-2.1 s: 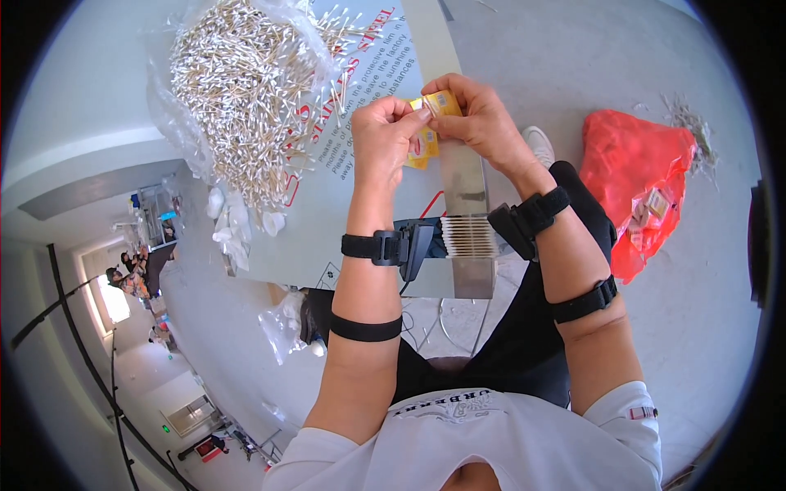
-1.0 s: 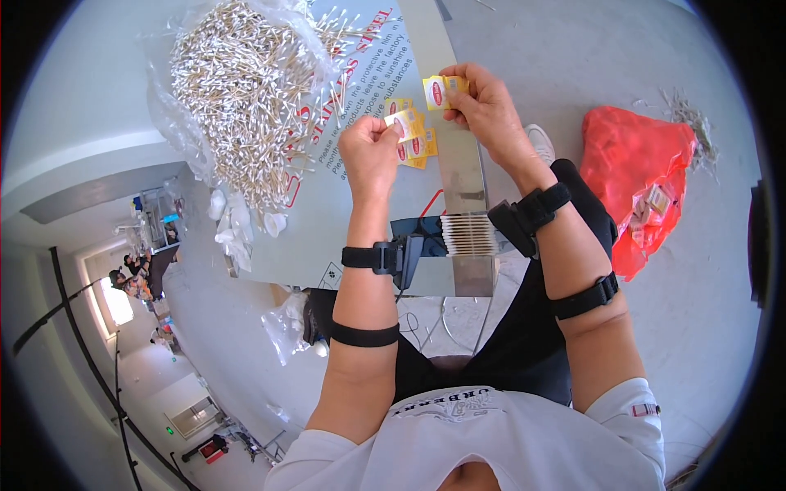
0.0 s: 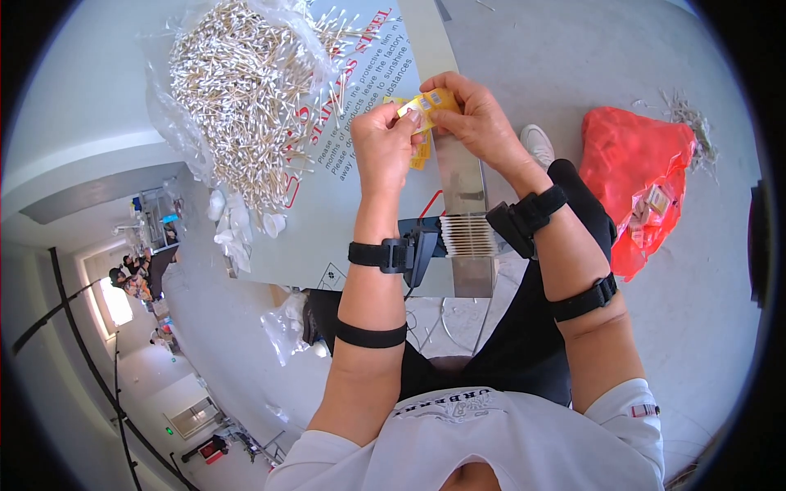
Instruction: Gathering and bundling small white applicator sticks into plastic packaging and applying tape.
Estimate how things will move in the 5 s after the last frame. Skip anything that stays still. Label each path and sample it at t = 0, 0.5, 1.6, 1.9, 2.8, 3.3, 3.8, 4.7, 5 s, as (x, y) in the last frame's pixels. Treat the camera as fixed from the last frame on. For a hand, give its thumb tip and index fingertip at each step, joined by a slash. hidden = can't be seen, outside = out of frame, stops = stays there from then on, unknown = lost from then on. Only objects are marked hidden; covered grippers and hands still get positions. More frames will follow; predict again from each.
stack of yellow labels: (441, 101) (445, 90) (451, 87) (461, 86) (431, 61) stops
yellow label: (415, 113) (397, 119) hidden hidden hidden hidden hidden hidden hidden
yellow label: (416, 112) (397, 119) (401, 113) stops
yellow label: hidden hidden (413, 110) (388, 136) (387, 219) (443, 231) (450, 226) (469, 233) (468, 234)
dark blue plastic card: (427, 234) (427, 234) (427, 234) (427, 234) (427, 234) (429, 221) (417, 224) (397, 231) (396, 227)
left hand: (416, 110)/(418, 117) (397, 116)/(395, 128) (410, 110)/(409, 114) (388, 136)/(381, 147) (403, 197)/(394, 213) (451, 215)/(439, 228) (448, 212)/(439, 219) (460, 216)/(438, 201) (470, 230)/(426, 193)
right hand: (429, 115)/(425, 94) (446, 97)/(441, 79) (441, 93)/(442, 78) (447, 88)/(452, 70) (465, 86)/(460, 56) (506, 202)/(511, 215) (491, 203)/(492, 202) (490, 201)/(490, 201) (496, 197)/(491, 201)

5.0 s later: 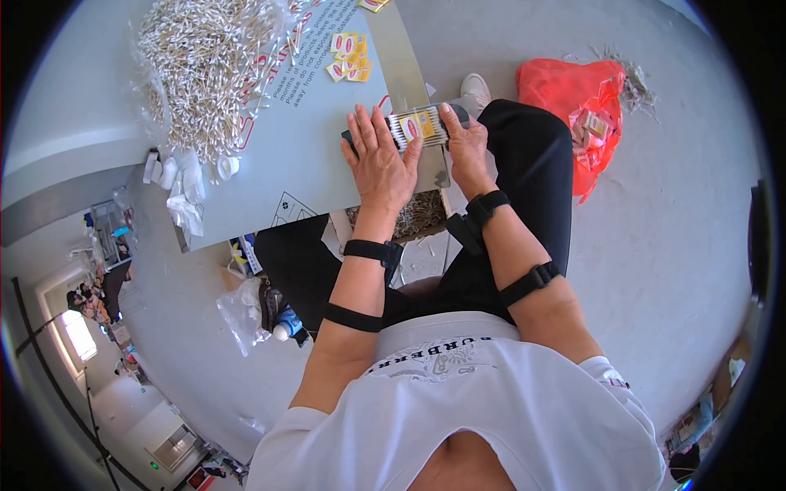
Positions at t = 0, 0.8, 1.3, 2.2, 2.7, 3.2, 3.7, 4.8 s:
dark blue plastic card: (350, 141) (355, 143) (357, 143) (369, 148) stops
row of cotton swabs: (416, 128) (422, 126) (420, 128) (392, 129) stops
row of cotton swabs: hidden hidden hidden hidden hidden (297, 128) (320, 134) (324, 149)
left hand: (420, 139)/(376, 108) (435, 148)/(390, 111) (433, 151)/(385, 116) (295, 125)/(280, 115) (285, 99)/(266, 87) (287, 149)/(272, 128) (316, 147)/(311, 139) (319, 156)/(302, 138)
right hand: (441, 106)/(437, 114) (446, 104)/(438, 115) (446, 106)/(440, 118) (376, 76)/(349, 54) (379, 18)/(385, 6) (320, 110)/(319, 90) (321, 102)/(325, 98) (328, 120)/(327, 120)

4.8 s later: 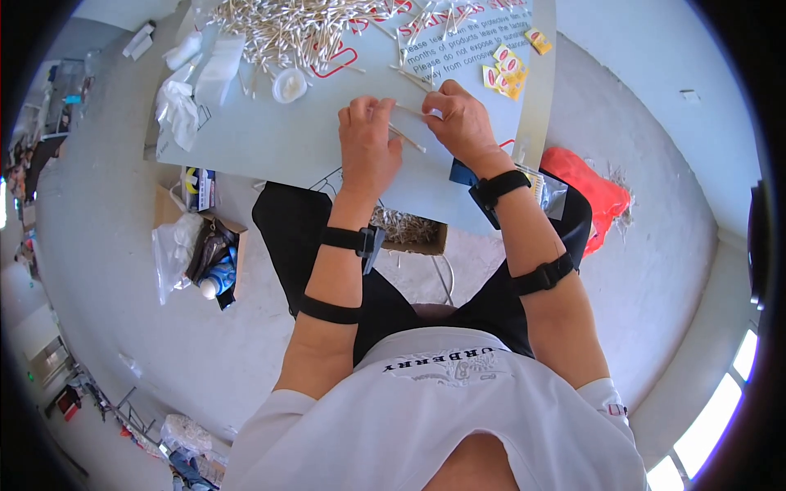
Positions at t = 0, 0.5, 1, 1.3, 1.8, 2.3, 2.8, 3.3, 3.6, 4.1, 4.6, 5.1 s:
row of cotton swabs: (407, 136) (414, 136) (419, 141) (420, 140) (420, 140) (413, 136) (413, 136) (416, 136) (420, 134) (421, 132) (432, 148) (434, 147)
left hand: (397, 140)/(396, 112) (398, 145)/(400, 120) (401, 146)/(405, 133) (401, 144)/(408, 115) (401, 149)/(408, 123) (371, 98)/(375, 84) (372, 119)/(374, 99) (399, 148)/(394, 104) (420, 162)/(404, 111) unknown
right hand: (432, 113)/(431, 112) (440, 135)/(442, 125) (436, 104)/(443, 106) (439, 107)/(441, 109) (429, 103)/(433, 93) (428, 97)/(433, 95) (435, 214)/(442, 208) (438, 150)/(447, 144) (439, 139)/(447, 137) (439, 138)/(440, 136) (454, 150)/(461, 149) (421, 96)/(423, 91)

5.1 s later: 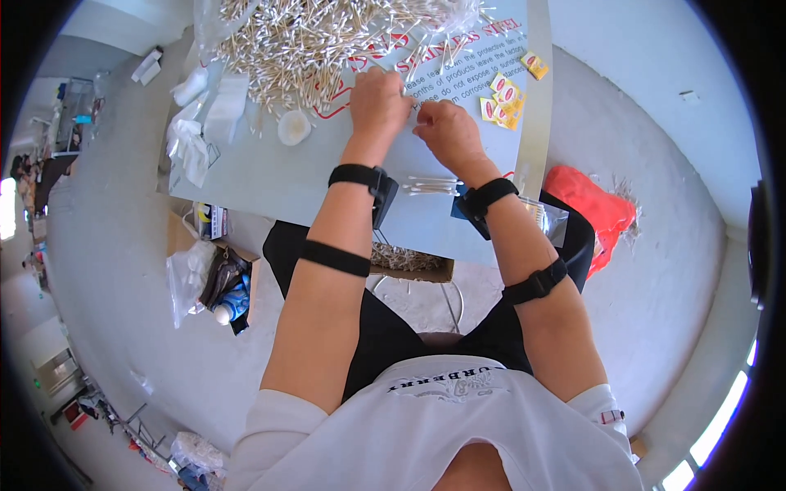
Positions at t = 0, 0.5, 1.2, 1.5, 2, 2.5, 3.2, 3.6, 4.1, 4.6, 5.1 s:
left hand: (405, 99)/(396, 90) (390, 201)/(380, 202) (379, 98)/(375, 98) (394, 126)/(393, 122) (409, 138)/(408, 113) (424, 150)/(420, 129) (428, 157)/(430, 140) (437, 163)/(437, 149) (451, 164)/(441, 115) (440, 144)/(436, 103) (438, 152)/(435, 120)
right hand: (420, 130)/(422, 125) (434, 129)/(432, 130) (417, 74)/(426, 76) (429, 99)/(432, 100) (444, 76)/(450, 78) (457, 79)/(460, 82) (445, 53)/(463, 43) (462, 90)/(463, 91) (459, 113)/(458, 111) (457, 118)/(455, 117) (463, 120)/(459, 112)

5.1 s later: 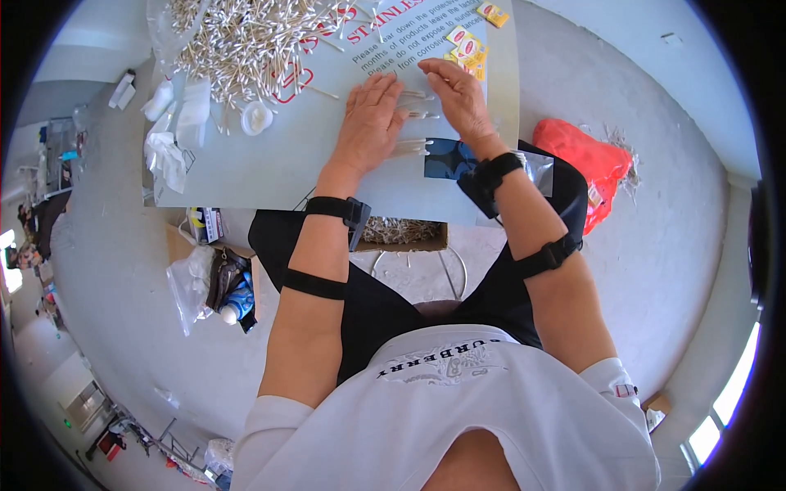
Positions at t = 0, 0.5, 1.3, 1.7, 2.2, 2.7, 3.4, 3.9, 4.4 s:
row of cotton swabs: (409, 147) (420, 141) (427, 146) (432, 147) (432, 148) (434, 148) (433, 146) (434, 145) (426, 146)
left hand: (409, 116)/(401, 84) (423, 166)/(409, 116) (405, 129)/(386, 97) (437, 175)/(415, 119) unknown
right hand: (429, 80)/(423, 73) (454, 123)/(446, 106) (458, 121)/(453, 103) (446, 142)/(446, 136) (445, 132)/(446, 131) (447, 124)/(447, 125) (448, 127)/(447, 127) (449, 127)/(451, 119) (450, 130)/(449, 128)

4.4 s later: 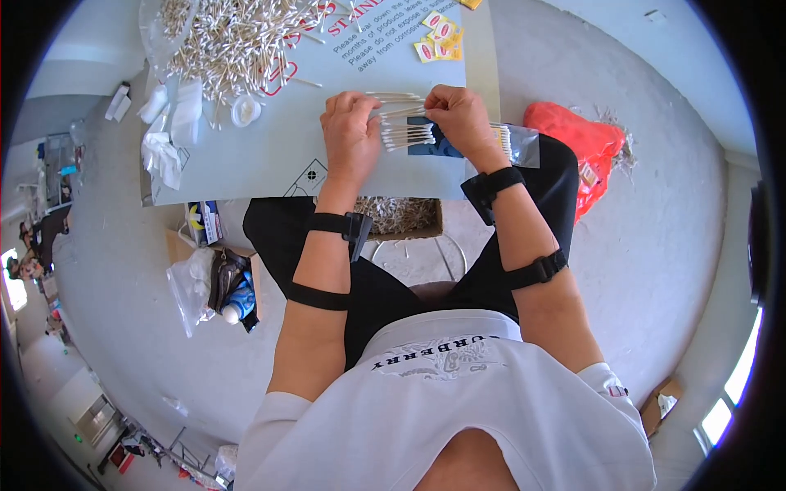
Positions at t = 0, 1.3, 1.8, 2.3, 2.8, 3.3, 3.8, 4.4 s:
row of cotton swabs: (405, 125) (406, 125) (415, 130) (411, 130) (417, 129) stops
left hand: (373, 120)/(376, 102) (383, 118)/(389, 108) (393, 127)/(397, 106) (403, 132)/(384, 93) (426, 164)/(403, 114) unknown
right hand: (431, 111)/(430, 109) (424, 105)/(427, 104) (446, 107)/(440, 97) (447, 118)/(444, 104) (438, 121)/(439, 122) (440, 142)/(440, 138) (444, 130)/(442, 125) (451, 113)/(450, 94)

